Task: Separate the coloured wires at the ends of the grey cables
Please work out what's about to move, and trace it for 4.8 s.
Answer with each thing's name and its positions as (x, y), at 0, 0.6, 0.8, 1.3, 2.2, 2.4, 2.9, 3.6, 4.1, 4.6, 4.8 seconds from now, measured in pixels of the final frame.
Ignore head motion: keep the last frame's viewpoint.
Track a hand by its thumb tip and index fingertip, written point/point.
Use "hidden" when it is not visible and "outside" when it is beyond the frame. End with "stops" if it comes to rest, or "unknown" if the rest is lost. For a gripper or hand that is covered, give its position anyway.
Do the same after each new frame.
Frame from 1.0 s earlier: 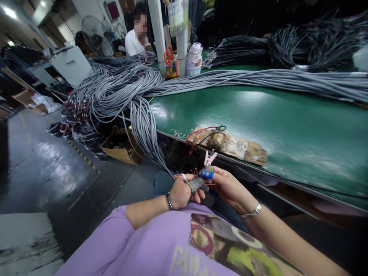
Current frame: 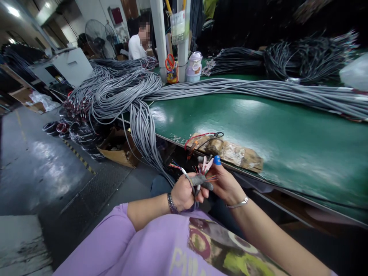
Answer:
grey cable with coloured wire ends: (195, 179) (194, 182) (195, 182) (193, 179) (194, 183) (196, 188) (195, 184) (193, 180) (197, 179) stops
left hand: (204, 175)/(208, 186) (204, 180)/(205, 190) (203, 181)/(204, 191) (198, 176)/(202, 186) (202, 181)/(203, 189) (209, 190)/(204, 197) (205, 185)/(203, 193) (199, 179)/(201, 188) (207, 178)/(208, 188) (210, 179)/(210, 188) (207, 180)/(208, 190)
right hand: (214, 155)/(203, 162) (218, 161)/(204, 172) (207, 173)/(202, 180) (212, 161)/(205, 169) (210, 167)/(202, 175) (201, 182)/(202, 184) (205, 181)/(204, 184) (206, 176)/(211, 183) (216, 158)/(205, 166) (214, 157)/(204, 166) (217, 157)/(206, 164)

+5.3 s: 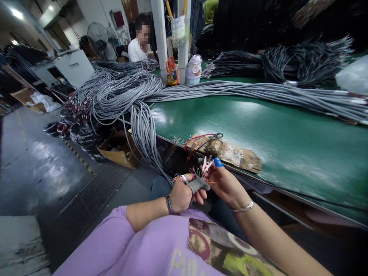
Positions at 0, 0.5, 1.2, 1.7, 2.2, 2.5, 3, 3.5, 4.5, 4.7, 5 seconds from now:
right hand: (213, 159)/(205, 165) (214, 157)/(203, 163) (215, 158)/(202, 162) (214, 156)/(205, 163) (199, 179)/(197, 179) (200, 179)/(200, 179) (213, 157)/(202, 163) (216, 157)/(203, 163) (211, 160)/(206, 165) (212, 159)/(204, 164) (213, 170)/(207, 179)

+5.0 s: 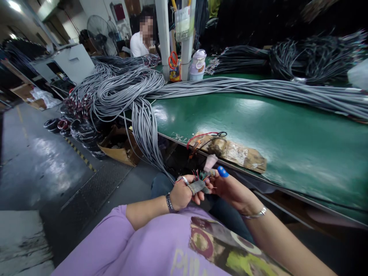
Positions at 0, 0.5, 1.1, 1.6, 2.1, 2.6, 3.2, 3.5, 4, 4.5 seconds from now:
grey cable with coloured wire ends: (197, 182) (194, 179) (196, 176) (199, 175) (192, 178) (204, 192) (197, 193) (198, 192) (197, 189) (194, 182)
left hand: (205, 181)/(204, 189) (203, 180)/(201, 187) (204, 175)/(203, 182) (207, 175)/(207, 180) (198, 176)/(204, 184) (210, 195)/(213, 197) (205, 195)/(201, 196) (206, 193)/(200, 196) (207, 193)/(199, 193) (199, 181)/(194, 187)
right hand: (216, 169)/(209, 179) (212, 178)/(208, 181) (218, 159)/(207, 168) (218, 154)/(206, 162) (227, 162)/(218, 170) (219, 197)/(215, 190) (201, 191)/(203, 192) (205, 191)/(204, 190) (201, 186)/(203, 188) (205, 186)/(207, 189)

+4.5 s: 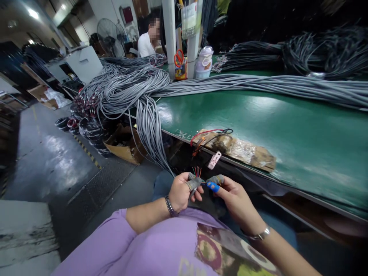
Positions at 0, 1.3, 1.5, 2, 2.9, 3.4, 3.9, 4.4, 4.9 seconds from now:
grey cable with coloured wire ends: (197, 179) (192, 179) (193, 177) (194, 173) (197, 178) (202, 176) (203, 175) (202, 179) (203, 176)
left hand: (202, 178)/(197, 184) (198, 179)/(194, 184) (198, 177)/(194, 182) (197, 175)/(194, 177) (201, 177)/(195, 182) (209, 178)/(203, 180) (211, 178)/(206, 180) (212, 182)/(204, 185) (211, 176)/(204, 179)
right hand: (209, 183)/(211, 186) (199, 177)/(202, 181) (201, 176)/(203, 181) (200, 176)/(204, 181) (212, 171)/(215, 177) (218, 156)/(211, 166) (223, 149)/(210, 159) (223, 151)/(211, 159) (221, 151)/(208, 158)

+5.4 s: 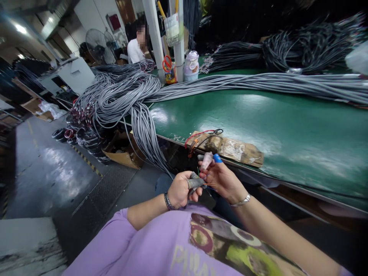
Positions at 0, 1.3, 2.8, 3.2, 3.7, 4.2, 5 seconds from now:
left hand: (205, 179)/(198, 183) (203, 177)/(197, 182) (203, 175)/(198, 180) (204, 174)/(198, 180) (202, 176)/(196, 181) (200, 176)/(195, 181) (202, 171)/(197, 177)

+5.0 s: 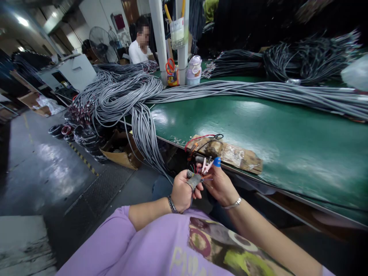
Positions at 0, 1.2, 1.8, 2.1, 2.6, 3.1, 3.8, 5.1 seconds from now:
grey cable with coloured wire ends: (195, 178) (197, 193) (195, 191) (193, 186) (191, 187) (192, 185) (196, 176) (195, 183)
left hand: (201, 175)/(196, 181) (212, 201)/(204, 199) (209, 198)/(204, 197) (201, 186)/(198, 190) (202, 187)/(199, 192) (201, 184)/(197, 190) (204, 179)/(201, 184) (203, 187)/(200, 190)
right hand: (216, 157)/(201, 165) (202, 187)/(204, 190) (197, 186)/(201, 189) (199, 181)/(203, 186) (195, 181)/(195, 183) (201, 177)/(202, 183) (214, 160)/(206, 169) (200, 179)/(199, 179)

